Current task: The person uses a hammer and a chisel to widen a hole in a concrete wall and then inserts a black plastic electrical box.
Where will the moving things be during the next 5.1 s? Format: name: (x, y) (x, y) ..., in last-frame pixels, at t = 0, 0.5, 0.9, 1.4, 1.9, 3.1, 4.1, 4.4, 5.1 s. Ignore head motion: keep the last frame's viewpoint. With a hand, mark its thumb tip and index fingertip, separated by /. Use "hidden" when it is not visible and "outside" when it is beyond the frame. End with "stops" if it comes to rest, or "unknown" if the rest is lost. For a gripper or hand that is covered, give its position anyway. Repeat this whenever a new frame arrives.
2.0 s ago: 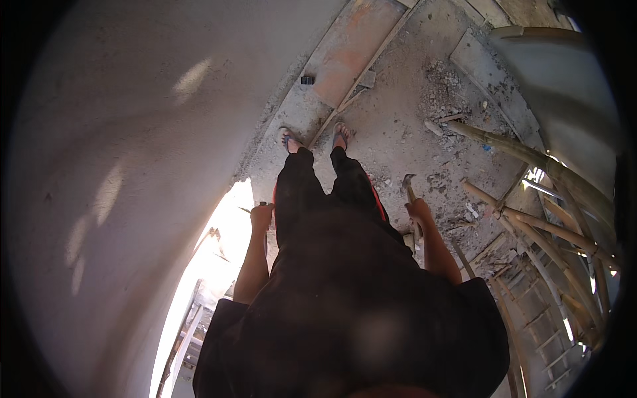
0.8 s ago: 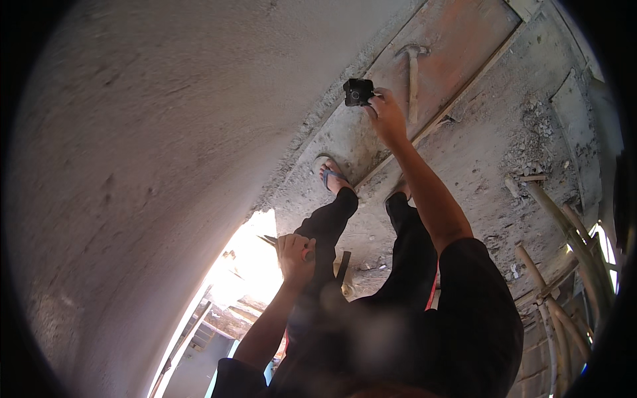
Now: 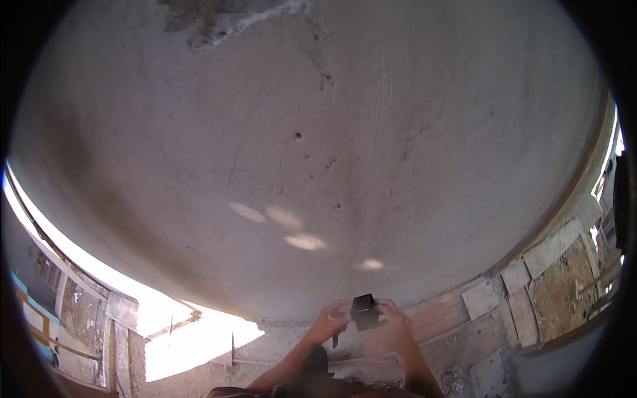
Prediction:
steel chisel with orange grip: (335, 333) (296, 239) (259, 221) (136, 109) (181, 45) (186, 19) (187, 21) (190, 17) (191, 44)
black plastic electrical box: (364, 311) (343, 221) outside outside outside outside outside outside outside
left hand: (351, 316)/(352, 307) (322, 238)/(325, 212) (283, 220)/(294, 202) (172, 86)/(170, 62) (237, 10)/outside outside outside outside (243, 16)/outside
right hand: (373, 326)/(371, 308) (338, 254)/(333, 200) (289, 2)/outside (262, 5)/outside (261, 3)/outside outside outside outside outside

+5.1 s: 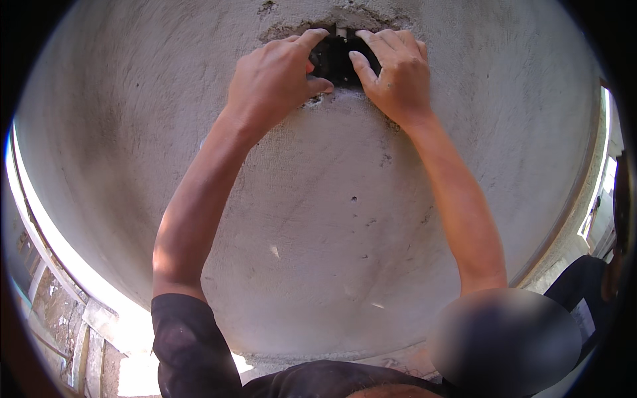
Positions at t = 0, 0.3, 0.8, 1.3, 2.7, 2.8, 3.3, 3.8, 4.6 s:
steel chisel with orange grip: (274, 95) (275, 96) (270, 92) (261, 82) (274, 84) (276, 85) (272, 82) stops
left hand: (325, 86)/(325, 31) (325, 82)/(332, 29) (321, 83)/(322, 34) (309, 79)/(303, 32) (321, 80)/(310, 31) (323, 79)/(312, 30) (319, 75)/(312, 30) (310, 72)/(309, 38) (315, 79)/(313, 30)
right hand: (359, 55)/(360, 34) (369, 58)/(366, 36) (365, 64)/(365, 43) (364, 55)/(371, 43) (372, 53)/(379, 48) (370, 53)/(377, 49) (368, 52)/(374, 47) (364, 55)/(371, 53) (368, 67)/(377, 57)

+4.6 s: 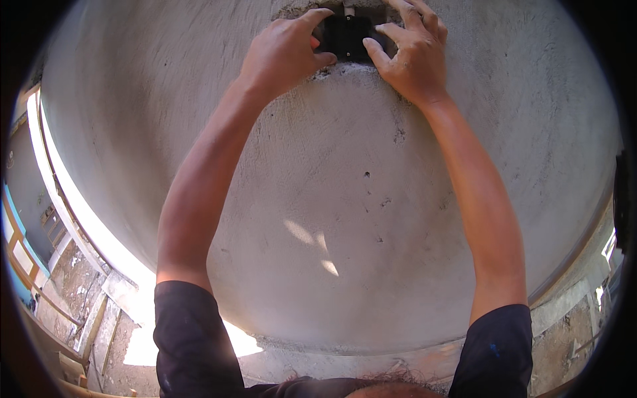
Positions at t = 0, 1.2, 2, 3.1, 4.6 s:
steel chisel with orange grip: (287, 60) (282, 60) (285, 61) (318, 62) hidden
black plastic electrical box: (347, 39) (341, 37) (345, 37) (362, 37) (348, 40)
left hand: (331, 57)/(326, 12) (328, 58)/(320, 12) (332, 55)/(325, 11) (346, 52)/(341, 11) (343, 2)/(337, 3)
right hand: (378, 43)/(386, 33) (400, 21)/(404, 17) (383, 33)/(393, 15) (377, 17)/(375, 8) (371, 11)/(372, 7)

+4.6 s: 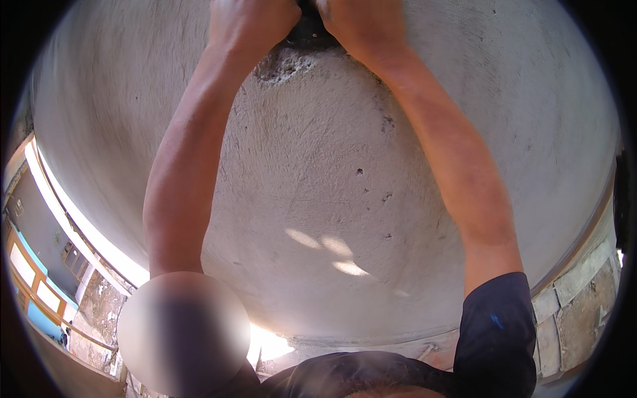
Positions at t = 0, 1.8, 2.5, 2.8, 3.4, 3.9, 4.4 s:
black plastic electrical box: (311, 28) (317, 20) (340, 21) (337, 20) (339, 15) (335, 31) (414, 342)
left hand: outside (299, 46)/(270, 1) (303, 43)/outside (302, 42)/outside (303, 38)/outside (304, 61)/(275, 5) (324, 337)/(317, 326)
right hand: outside outside (331, 14)/(350, 3) outside outside (347, 15)/(359, 13) (421, 340)/(421, 336)

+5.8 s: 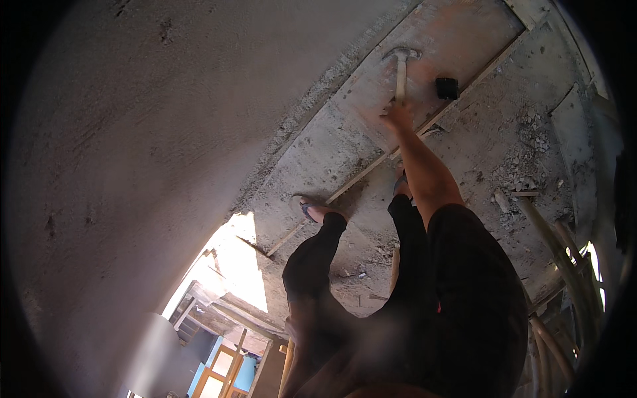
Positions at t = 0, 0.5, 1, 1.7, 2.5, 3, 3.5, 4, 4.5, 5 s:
claw hammer with wooden handle: (401, 78) (429, 109) hidden hidden hidden hidden hidden hidden hidden hidden
left hand: (312, 298)/(301, 304) (326, 283)/(314, 278) unknown
right hand: (379, 115)/(386, 104) (429, 120)/(433, 101) unknown

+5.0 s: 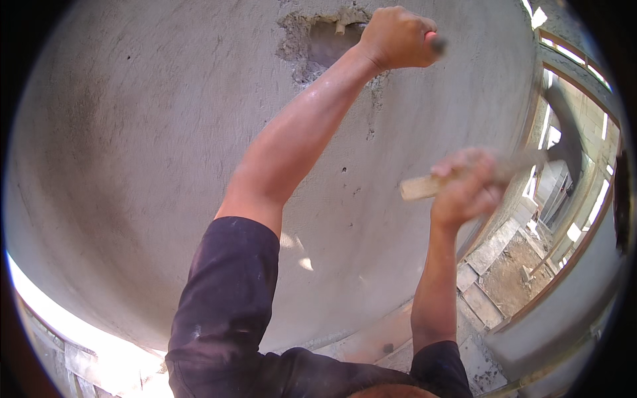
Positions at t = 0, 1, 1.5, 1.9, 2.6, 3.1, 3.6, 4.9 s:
claw hammer with wooden handle: (508, 167) (547, 263) (529, 218) (556, 236) (522, 249) (493, 264) (457, 166) (553, 193)
steel chisel with orange grip: (400, 35) (388, 19) (390, 26) (390, 17) (382, 42) (371, 35) (369, 30) (374, 5)
left hand: (433, 38)/(420, 40) (438, 26)/(420, 29) (441, 30)/(422, 30) (437, 19)/(421, 23) (408, 59)/(405, 57) (411, 43)/(399, 43) (407, 34)/(395, 34) (416, 1)/(401, 7)
right hand: (486, 149)/(474, 152) (539, 259)/(522, 225) (518, 194)/(494, 177) (556, 195)/(545, 176) (521, 245)/(500, 217) (481, 258)/(470, 233) (445, 170)/(429, 172) (570, 165)/(559, 156)

